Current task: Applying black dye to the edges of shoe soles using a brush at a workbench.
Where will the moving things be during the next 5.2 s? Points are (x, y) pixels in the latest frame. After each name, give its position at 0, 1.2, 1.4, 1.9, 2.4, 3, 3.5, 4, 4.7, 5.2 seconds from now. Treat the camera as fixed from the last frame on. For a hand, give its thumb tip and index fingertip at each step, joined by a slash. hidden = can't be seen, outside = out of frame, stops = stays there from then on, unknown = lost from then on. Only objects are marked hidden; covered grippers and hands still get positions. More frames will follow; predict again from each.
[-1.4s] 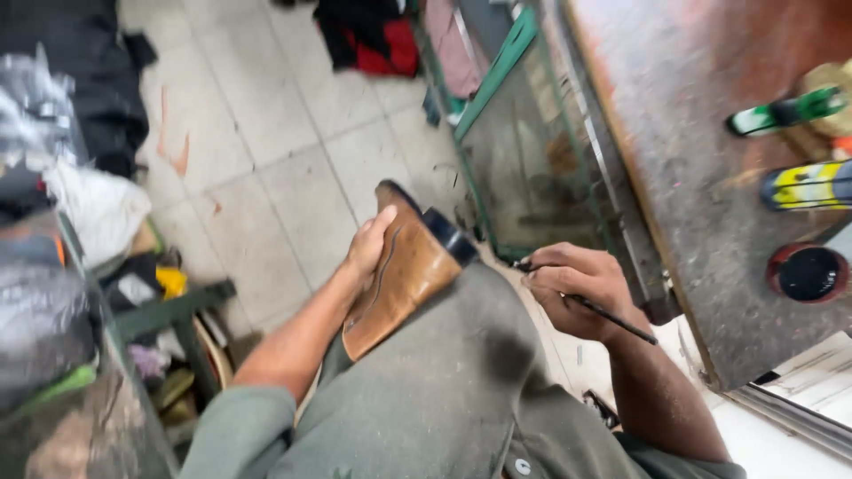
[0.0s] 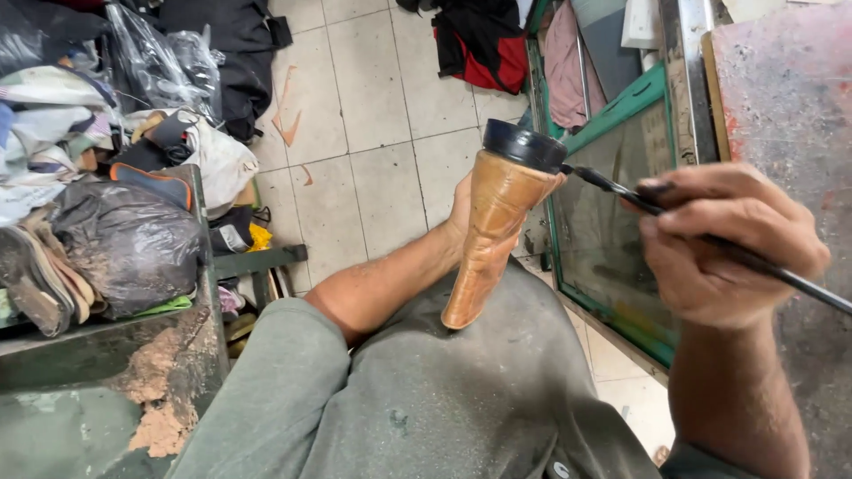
tan leather boot: (503, 213) (505, 156) (502, 169) (497, 170) (486, 165) (469, 175) (453, 172) (443, 179) stops
thin black paintbrush: (712, 241) (751, 149) (745, 166) (728, 151) (691, 163) (697, 191) (701, 180) (679, 190) (655, 212) (661, 190)
left hand: (479, 140)/(524, 168) (496, 83)/(503, 107) (506, 104)/(523, 123) (511, 105)/(525, 136) (495, 112)/(513, 139) (515, 170)/(543, 161) (497, 171)/(533, 165) (499, 171)/(531, 164) (495, 173)/(528, 167) (494, 183)/(526, 181)
right hand: (657, 214)/(667, 220) (677, 133)/(668, 137) (641, 131)/(643, 144) (645, 132)/(645, 144) (616, 143)/(612, 157) (596, 135)/(593, 155) (618, 147)/(611, 162) (610, 156)/(602, 168) (584, 158)/(577, 177) (590, 148)/(582, 157)

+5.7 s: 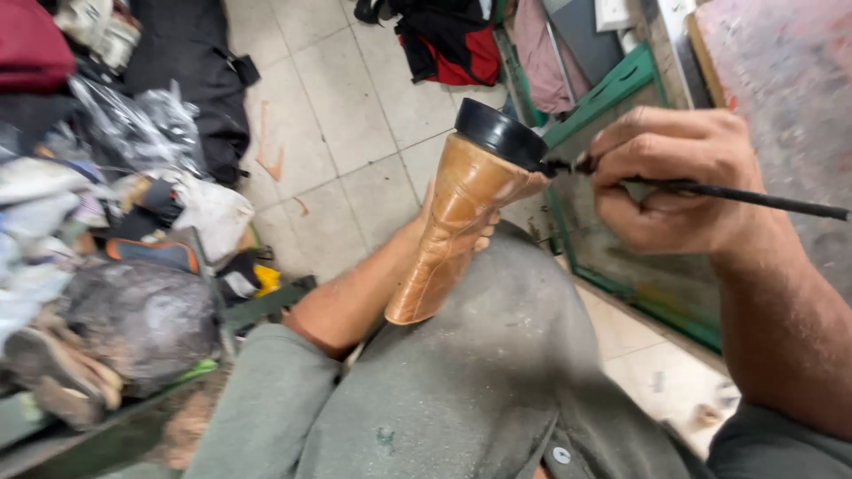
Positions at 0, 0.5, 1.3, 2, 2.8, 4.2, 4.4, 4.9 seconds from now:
tan leather boot: (473, 200) (494, 210) (487, 206) (478, 213) (446, 185) stops
thin black paintbrush: (699, 189) (697, 166) (707, 213) (719, 170) (716, 72) (629, 179) (657, 168) (680, 174)
left hand: (487, 160)/(522, 164) (470, 144)/(488, 167) (463, 146)/(474, 168) (458, 146)/(457, 176) (507, 154)/(532, 143) (436, 143)/(542, 146) (422, 131)/(543, 139) (396, 129)/(545, 142)
right hand: (594, 173)/(597, 188) (595, 156)/(602, 182) (607, 194)/(617, 219) (633, 193)/(645, 176) (750, 98)/(744, 84) (571, 143)/(597, 157) (598, 132)/(623, 146) (626, 140)/(651, 152)

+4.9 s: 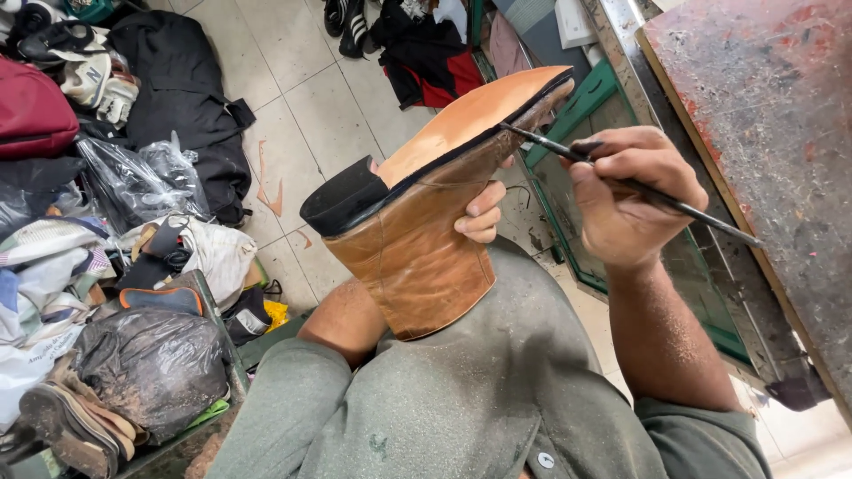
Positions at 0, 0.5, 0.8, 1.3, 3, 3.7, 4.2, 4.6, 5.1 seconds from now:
tan leather boot: (426, 210) (423, 213) (425, 213) (421, 211) (790, 3) outside outside outside outside
thin black paintbrush: (632, 184) (666, 153) (686, 144) (667, 155) (764, 451) outside outside outside (796, 439)
left hand: (372, 163)/(511, 162) (376, 162)/(515, 167) (395, 159)/(523, 166) (404, 175)/(480, 178) outside unknown
right hand: (579, 157)/(603, 165) (627, 122)/(646, 135) (637, 116)/(661, 127) (619, 126)/(641, 135) (752, 401)/(761, 439) outside outside (828, 411)/outside (748, 412)/(767, 410)

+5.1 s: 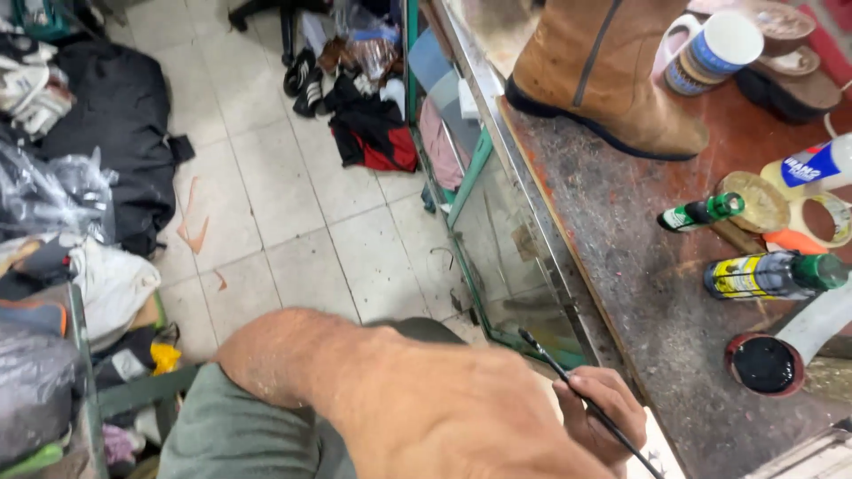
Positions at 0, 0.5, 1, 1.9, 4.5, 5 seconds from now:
thin black paintbrush: (592, 407) (422, 408) (323, 302) (402, 60) hidden hidden
left hand: (514, 436)/(544, 415) (172, 450)/(264, 341) (250, 339)/(247, 304) (285, 95)/(289, 84) outside outside
right hand: (560, 386)/(574, 384) (395, 380)/(405, 379) (311, 294)/(311, 287) (394, 57)/(397, 49) unknown

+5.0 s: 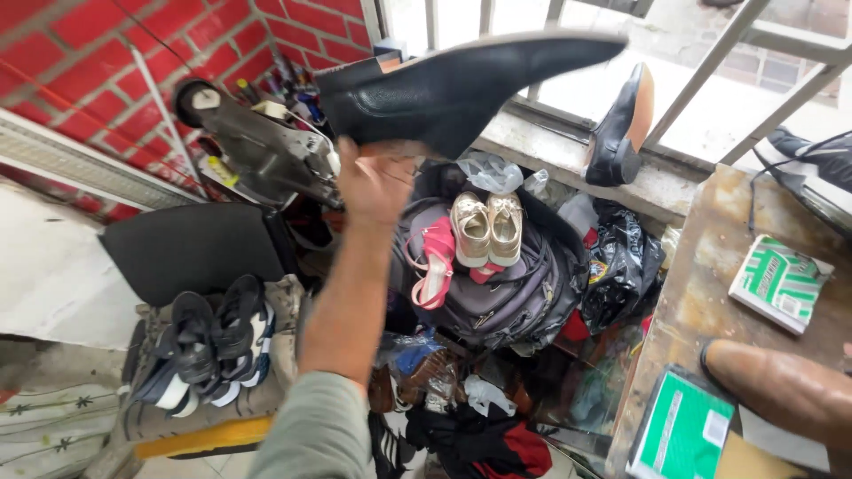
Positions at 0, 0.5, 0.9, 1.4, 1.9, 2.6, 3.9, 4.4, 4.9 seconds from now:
black leather shoe with tan sole: (446, 93) outside outside outside outside hidden outside outside outside
left hand: (358, 146)/(371, 135) outside outside outside outside unknown

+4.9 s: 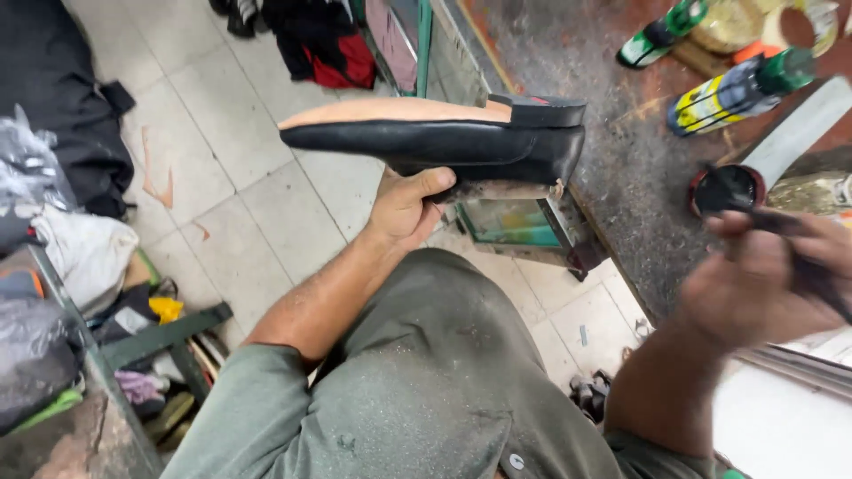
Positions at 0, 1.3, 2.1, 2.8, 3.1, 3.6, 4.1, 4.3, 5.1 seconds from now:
thin black paintbrush: (785, 233) (648, 189) (684, 205) (617, 218) (615, 212) (623, 217) (615, 230) (653, 192) (673, 198)
black leather shoe with tan sole: (439, 144) (390, 110) (386, 117) (392, 128) (391, 129) (390, 132) (379, 129) (379, 132) (404, 81)
left hand: (451, 177)/(441, 135) (414, 158)/(399, 109) (404, 170)/(396, 124) (416, 181)/(403, 132) (415, 184)/(404, 132) (415, 185)/(403, 133) (402, 181)/(388, 136) (398, 180)/(384, 136) (353, 48)/outside
right hand: (763, 237)/(792, 248) (572, 145)/(593, 147) (603, 156)/(626, 164) (562, 165)/(585, 183) (556, 165)/(578, 182) (555, 165)/(576, 184) (563, 166)/(581, 186) (604, 140)/(619, 160) (584, 150)/(593, 172)

